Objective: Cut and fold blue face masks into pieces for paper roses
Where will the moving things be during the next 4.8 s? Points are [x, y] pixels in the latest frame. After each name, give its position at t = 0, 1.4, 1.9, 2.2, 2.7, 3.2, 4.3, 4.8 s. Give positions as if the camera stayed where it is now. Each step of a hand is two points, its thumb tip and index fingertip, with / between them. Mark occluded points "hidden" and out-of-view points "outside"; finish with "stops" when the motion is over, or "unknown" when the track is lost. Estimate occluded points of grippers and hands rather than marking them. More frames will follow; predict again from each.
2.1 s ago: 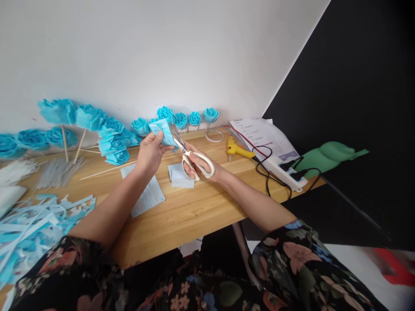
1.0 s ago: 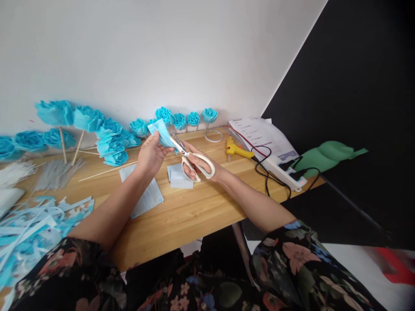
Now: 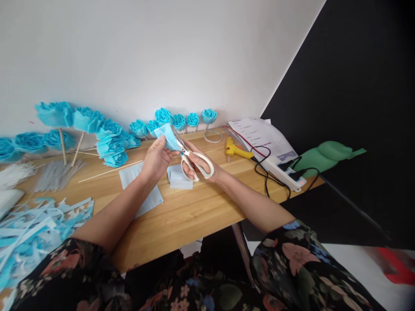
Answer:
blue face mask piece: [168, 136] [170, 138] [168, 137] [166, 138] [163, 136] [171, 140] [173, 143] [175, 145]
left hand: [166, 132]/[172, 138] [172, 136]/[175, 142] [168, 132]/[171, 137] [165, 132]/[167, 137] [163, 132]/[164, 135] [170, 134]/[174, 140] [173, 138]/[177, 144] [177, 141]/[180, 146]

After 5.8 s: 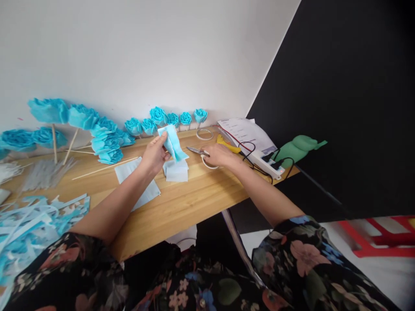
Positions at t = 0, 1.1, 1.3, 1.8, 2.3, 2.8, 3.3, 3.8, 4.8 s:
white-handled scissors: [204, 155] [215, 156] stops
blue face mask piece: [172, 143] [173, 142] [174, 149] [181, 143] [181, 148] [172, 147] [173, 149] [177, 149] [173, 152]
thin white mask layer: hidden hidden [172, 136] [137, 167] stops
left hand: [170, 129]/[167, 140] [177, 138]/[173, 141] [177, 137]/[170, 140] [136, 155]/[132, 145] [186, 156]/[180, 159] [164, 145]/[167, 140] [166, 145]/[162, 134] [167, 145]/[166, 137] [166, 146]/[163, 136]
right hand: [206, 156]/[202, 154] [178, 138]/[182, 144] [175, 141]/[182, 146] [186, 139]/[185, 139] [187, 138]/[187, 144] [180, 148]/[178, 149] [179, 145]/[181, 148] [183, 141]/[183, 142] [178, 147]/[175, 145]

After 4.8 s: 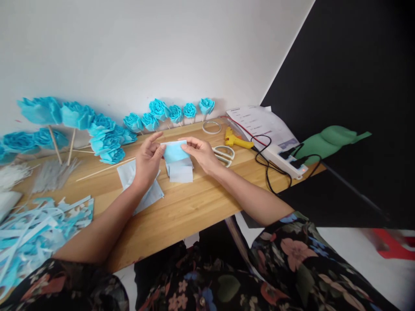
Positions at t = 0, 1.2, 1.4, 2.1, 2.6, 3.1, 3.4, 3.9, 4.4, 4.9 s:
left hand: [167, 145]/[164, 133] [175, 149]/[169, 134] [176, 150]/[172, 136] [172, 146]/[169, 155] [181, 153]/[178, 155] [175, 147]/[168, 164] [168, 143]/[172, 153] [171, 146]/[170, 163] [164, 143]/[169, 147] [174, 151]/[169, 152]
right hand: [180, 146]/[178, 142] [177, 151]/[178, 155] [179, 147]/[181, 151] [181, 145]/[183, 150] [182, 142]/[183, 148] [181, 142]/[183, 147] [184, 140]/[186, 146] [183, 141]/[185, 147] [180, 146]/[181, 150] [181, 146]/[182, 150]

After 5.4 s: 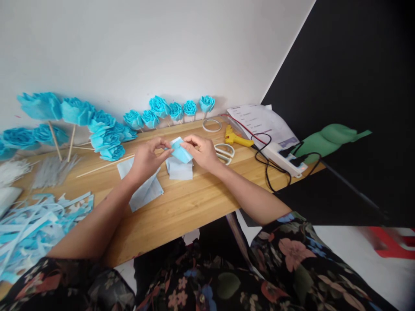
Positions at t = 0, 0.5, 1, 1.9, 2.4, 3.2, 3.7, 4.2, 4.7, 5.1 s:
blue face mask piece: [181, 150] [180, 151] [182, 150] [180, 156] [178, 157] [180, 146] [179, 147] [177, 146] stops
left hand: [174, 150]/[170, 149] [175, 150]/[171, 145] [174, 150]/[172, 149] [180, 164]/[170, 167] [181, 164]/[165, 168] [178, 143]/[173, 135] [174, 142]/[173, 152] [172, 140]/[171, 148] [171, 139]/[169, 149] [174, 141]/[170, 145]

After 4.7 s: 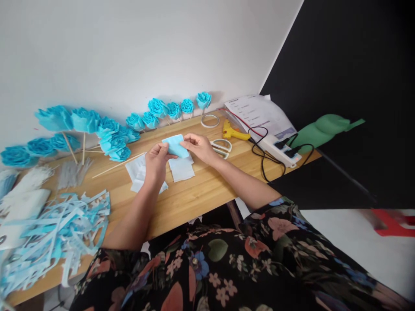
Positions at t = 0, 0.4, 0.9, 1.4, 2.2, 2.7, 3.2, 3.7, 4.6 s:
left hand: [171, 141]/[170, 149] [174, 143]/[171, 146] [174, 145]/[173, 145] [164, 141]/[164, 145] [173, 144]/[173, 152] [175, 146]/[176, 153] [172, 144]/[173, 152] [174, 144]/[166, 135] [176, 147]/[176, 151]
right hand: [180, 143]/[182, 144] [179, 144]/[184, 148] [179, 144]/[183, 148] [183, 139]/[186, 144] [182, 140]/[179, 132] [179, 145]/[185, 148] [182, 142]/[179, 142] [183, 138]/[179, 130] [179, 147]/[180, 147]

